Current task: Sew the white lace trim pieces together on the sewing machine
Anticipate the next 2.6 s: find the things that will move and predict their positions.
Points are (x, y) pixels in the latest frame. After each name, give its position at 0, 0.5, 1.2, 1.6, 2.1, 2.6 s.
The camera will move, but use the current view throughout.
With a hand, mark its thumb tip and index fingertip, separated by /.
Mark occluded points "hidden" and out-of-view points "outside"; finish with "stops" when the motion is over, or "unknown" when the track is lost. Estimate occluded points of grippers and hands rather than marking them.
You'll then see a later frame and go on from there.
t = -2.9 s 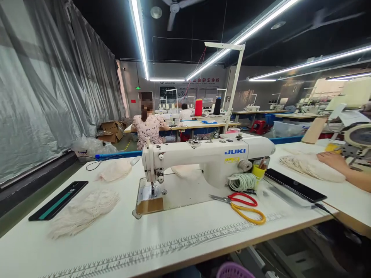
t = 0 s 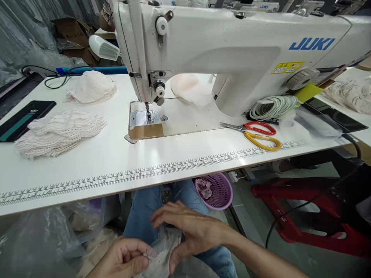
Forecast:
white lace and mesh piece: (154, 253) (149, 257) (146, 255) (141, 262) (143, 264) (126, 264)
right hand: outside/(154, 236) (162, 270)/(161, 255) (162, 257)/(163, 247) (159, 268)/(159, 253) (159, 252)/(155, 229) (142, 263)/(151, 245)

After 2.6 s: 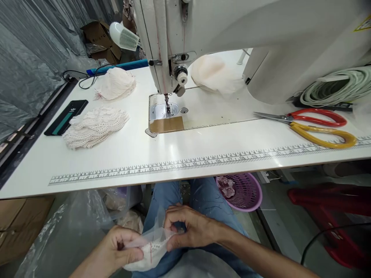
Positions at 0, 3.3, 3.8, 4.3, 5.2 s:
white lace and mesh piece: (150, 250) (159, 248) (161, 251) (161, 249) (158, 249)
right hand: (164, 255)/(173, 238) (166, 239)/(164, 237) (171, 238)/(163, 242) (173, 234)/(162, 234) (165, 229)/(165, 234)

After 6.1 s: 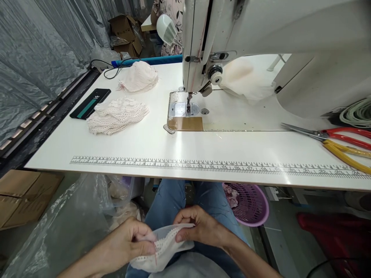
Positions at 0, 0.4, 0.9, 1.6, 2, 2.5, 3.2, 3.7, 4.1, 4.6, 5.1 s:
white lace and mesh piece: (165, 246) (168, 252) (151, 240) (158, 227) (161, 233) (163, 236) (164, 236) (167, 233) (169, 235) stops
left hand: (161, 246)/(152, 258) (161, 265)/(156, 270) (157, 224)/(154, 231) (141, 215)/(137, 198) (153, 229)/(147, 242) (159, 242)/(148, 247) (160, 233)/(155, 244) (161, 233)/(158, 241) (161, 249)/(159, 248) (162, 237)/(168, 240) (162, 247)/(167, 247)
right hand: (174, 243)/(174, 234) (181, 250)/(177, 243) (177, 214)/(173, 201) (158, 218)/(158, 222) (173, 220)/(174, 227) (167, 236)/(170, 237) (169, 235)/(172, 235) (171, 241)/(172, 232) (177, 231)/(177, 227) (180, 229)/(183, 226) (178, 236)/(178, 230)

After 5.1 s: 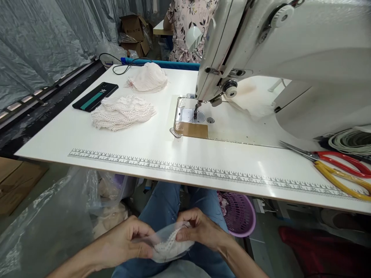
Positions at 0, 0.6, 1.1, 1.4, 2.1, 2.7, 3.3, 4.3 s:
white lace and mesh piece: (167, 243) (165, 248) (164, 249) (162, 250) (164, 250) (165, 250) (166, 250) (163, 248)
left hand: (161, 253)/(164, 253) (155, 250)/(152, 256) (165, 254)/(147, 256) (158, 251)/(143, 253) (164, 246)/(153, 255) (165, 251)/(152, 251) (159, 255)/(152, 259) (167, 260)/(163, 252)
right hand: (177, 242)/(175, 236) (176, 255)/(170, 246) (169, 259)/(169, 249) (169, 259)/(174, 251) (167, 259)/(169, 247) (167, 245)/(168, 247) (171, 240)/(171, 247) (167, 240)/(167, 247)

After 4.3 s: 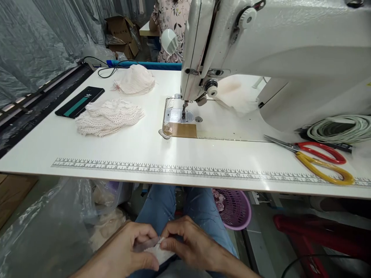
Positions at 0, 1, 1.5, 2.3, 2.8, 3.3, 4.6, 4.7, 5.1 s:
white lace and mesh piece: (157, 252) (173, 236) (178, 249) (189, 276) (188, 267) (189, 263) (188, 260) (186, 258) (184, 253)
red and yellow scissors: (315, 158) (315, 158) (315, 158) (277, 228) (227, 265) (223, 261) (295, 177) (299, 163) (303, 171)
left hand: (160, 263)/(157, 256) (180, 251)/(163, 247) unknown
right hand: (160, 244)/(160, 250) (178, 246)/(177, 242) unknown

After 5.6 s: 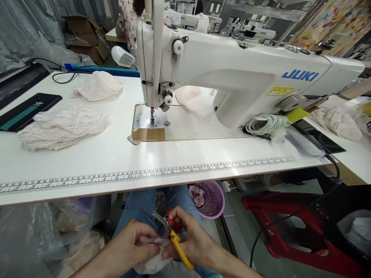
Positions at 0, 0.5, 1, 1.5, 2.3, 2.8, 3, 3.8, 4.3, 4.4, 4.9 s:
white lace and mesh piece: (155, 259) (156, 261) (157, 254) (157, 252) (157, 249) (157, 246) (157, 247) (151, 257) (150, 257) (151, 255) (153, 252)
red and yellow scissors: (174, 236) (171, 237) (199, 241) (194, 244) (192, 241) (227, 211) (248, 158) (240, 152) stops
left hand: (166, 246)/(157, 253) (161, 253)/(152, 257) (162, 248)/(154, 254) (162, 241)/(159, 248) (161, 239)/(158, 243) (161, 239)/(160, 238) (160, 240)/(158, 241) (156, 253)/(149, 247) (150, 257)/(148, 254) (149, 262)/(149, 255) (145, 264)/(147, 261)
right hand: (160, 262)/(173, 226) (155, 264)/(171, 230) (192, 263)/(188, 231) (189, 271)/(187, 237) (186, 266)/(192, 240) (217, 221)/(219, 208) (249, 161)/(244, 157) (149, 250)/(158, 245) (151, 254)/(157, 249) (152, 252)/(158, 249) (153, 249)/(157, 244)

